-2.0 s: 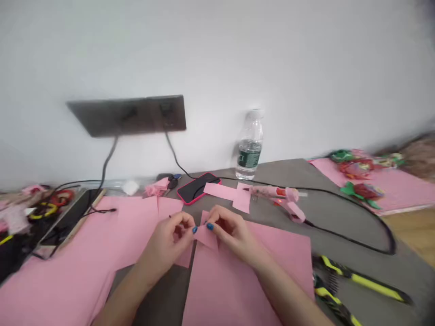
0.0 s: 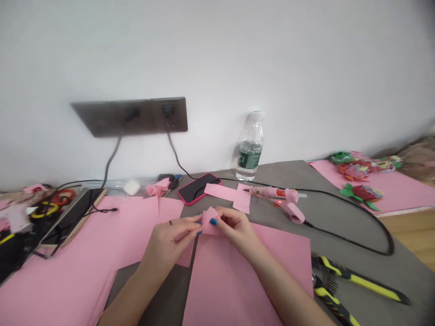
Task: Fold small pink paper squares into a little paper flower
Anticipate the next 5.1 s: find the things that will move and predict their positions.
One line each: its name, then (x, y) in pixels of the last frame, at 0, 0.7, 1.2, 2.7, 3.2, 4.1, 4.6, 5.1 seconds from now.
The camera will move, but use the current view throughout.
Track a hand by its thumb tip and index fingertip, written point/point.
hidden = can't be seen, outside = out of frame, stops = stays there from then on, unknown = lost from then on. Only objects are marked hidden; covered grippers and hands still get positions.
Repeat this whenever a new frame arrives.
small pink paper square: (210, 222) (207, 229) (210, 229) (209, 231) (203, 242) (209, 225) (206, 234) (201, 230)
left hand: (196, 229)/(203, 228) (197, 224)/(201, 224) (187, 229)/(198, 230) (192, 236)/(190, 244) (194, 240)/(189, 248) (178, 227)/(184, 225) (190, 221)/(196, 223) (194, 218)/(195, 227)
right hand: (210, 218)/(209, 228) (209, 220)/(209, 226) (220, 216)/(217, 221) (216, 214)/(218, 221) (204, 229)/(208, 238) (215, 207)/(217, 214) (202, 223)/(203, 209) (205, 218)/(212, 229)

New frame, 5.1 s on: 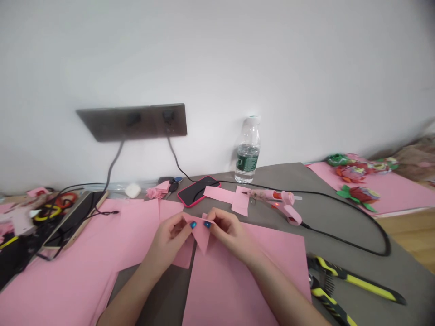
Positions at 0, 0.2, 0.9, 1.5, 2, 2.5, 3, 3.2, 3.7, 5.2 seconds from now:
small pink paper square: (200, 232) (192, 239) (210, 228) (205, 239) (212, 248) (198, 224) (202, 233) (202, 233) (201, 238) (210, 250)
left hand: (194, 220)/(195, 229) (192, 221)/(193, 235) (204, 238)/(206, 215) (204, 241)/(205, 238) (206, 236)/(205, 244) (188, 216)/(182, 197) (192, 222)/(194, 219) (192, 222)/(195, 223) (197, 227)/(195, 233) (196, 221)/(203, 228)
right hand: (204, 220)/(211, 231) (201, 226)/(207, 236) (214, 208)/(214, 220) (212, 210)/(215, 214) (206, 224)/(204, 218) (206, 222)/(206, 198) (208, 221)/(209, 198) (209, 221)/(207, 207) (206, 223)/(205, 228) (204, 232)/(210, 219)

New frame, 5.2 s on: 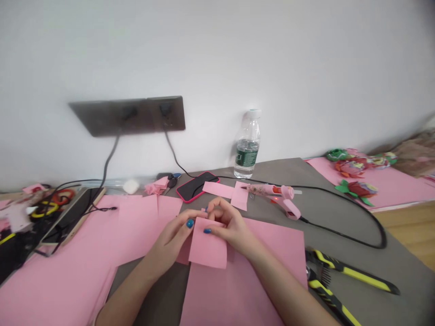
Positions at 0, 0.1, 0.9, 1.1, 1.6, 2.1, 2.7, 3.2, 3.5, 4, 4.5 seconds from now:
small pink paper square: (209, 244) (212, 246) (205, 261) (210, 268) (214, 270) (214, 246) (208, 240) (208, 239) (203, 231) (207, 228) (207, 229)
narrow pink paper strip: hidden hidden hidden hidden hidden hidden (186, 239) (184, 229) (173, 216) (186, 208) (180, 208)
left hand: (194, 217)/(201, 223) (196, 219)/(202, 223) (201, 228)/(191, 245) (204, 235)/(195, 252) (207, 239)/(197, 256) (196, 220)/(189, 236) (186, 216)/(182, 231) (189, 212)/(183, 226) (177, 208)/(175, 220) (183, 209)/(177, 221) (179, 208)/(175, 231)
right hand: (202, 227)/(208, 214) (202, 227)/(210, 215) (202, 240)/(214, 246) (205, 246)/(213, 252) (205, 247)/(217, 253) (210, 222)/(216, 230) (207, 221)/(221, 237) (208, 218)/(224, 233) (213, 216)/(223, 232) (212, 215)/(210, 228) (206, 219)/(210, 231)

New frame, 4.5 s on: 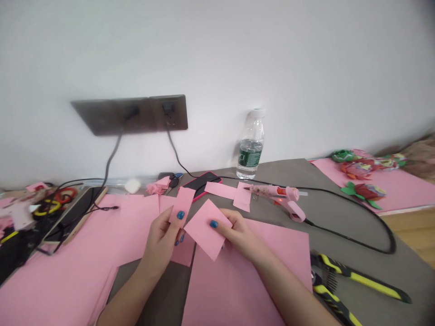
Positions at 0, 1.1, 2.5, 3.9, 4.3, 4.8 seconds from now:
small pink paper square: (209, 229) (202, 226) (204, 243) (200, 221) (198, 221) (199, 227)
left hand: (181, 208)/(176, 231) (204, 227)/(202, 225) (204, 222)/(210, 241) (202, 222)/(204, 236) (201, 222)/(200, 240) (204, 228)/(200, 244)
right hand: (208, 220)/(212, 231) (208, 220)/(217, 222) (208, 217)/(209, 226) (204, 220)/(209, 227) (203, 224)/(215, 238) (206, 217)/(213, 229)

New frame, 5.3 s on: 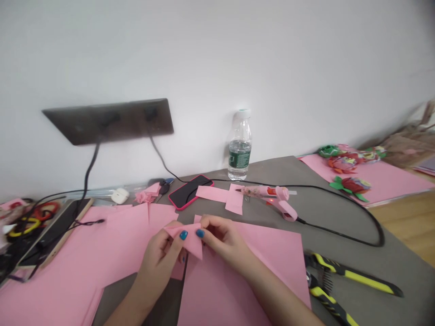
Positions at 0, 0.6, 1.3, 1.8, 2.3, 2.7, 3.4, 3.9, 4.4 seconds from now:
small pink paper square: (189, 238) (190, 241) (189, 240) (190, 242) (188, 242) (189, 243) (190, 248) (192, 239) (196, 232)
left hand: (187, 230)/(186, 249) (188, 230)/(187, 249) (195, 237)/(195, 237) (196, 238)/(199, 241) (196, 238)/(201, 233) (194, 238)/(197, 240) (183, 234)/(182, 259) (178, 225)/(179, 232) (187, 230)/(188, 226)
right hand: (196, 227)/(208, 240) (198, 228)/(207, 246) (198, 231)/(203, 241) (199, 229)/(206, 244) (197, 234)/(201, 241) (199, 231)/(200, 243) (198, 231)/(204, 245) (203, 226)/(208, 241) (205, 221)/(210, 234)

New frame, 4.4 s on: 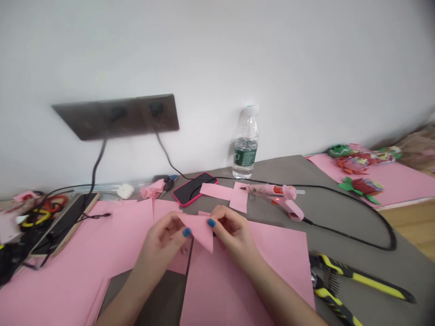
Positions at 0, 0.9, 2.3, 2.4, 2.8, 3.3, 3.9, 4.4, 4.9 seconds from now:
small pink paper square: (200, 228) (198, 232) (203, 225) (201, 224) (193, 240) (197, 238) (203, 231) (199, 235) (196, 238)
left hand: (191, 226)/(193, 222) (210, 238)/(204, 257) (227, 277)/(217, 298) (223, 267)/(214, 294) (208, 242)/(197, 255) (192, 225)/(177, 250) (156, 209)/(160, 234) (170, 218)/(165, 244) (170, 219)/(164, 241)
right hand: (209, 218)/(214, 231) (207, 219)/(215, 234) (211, 212)/(219, 226) (211, 213)/(218, 226) (203, 225)/(213, 240) (203, 222)/(216, 236) (210, 216)/(219, 230) (208, 220)/(217, 234) (206, 222)/(216, 236)

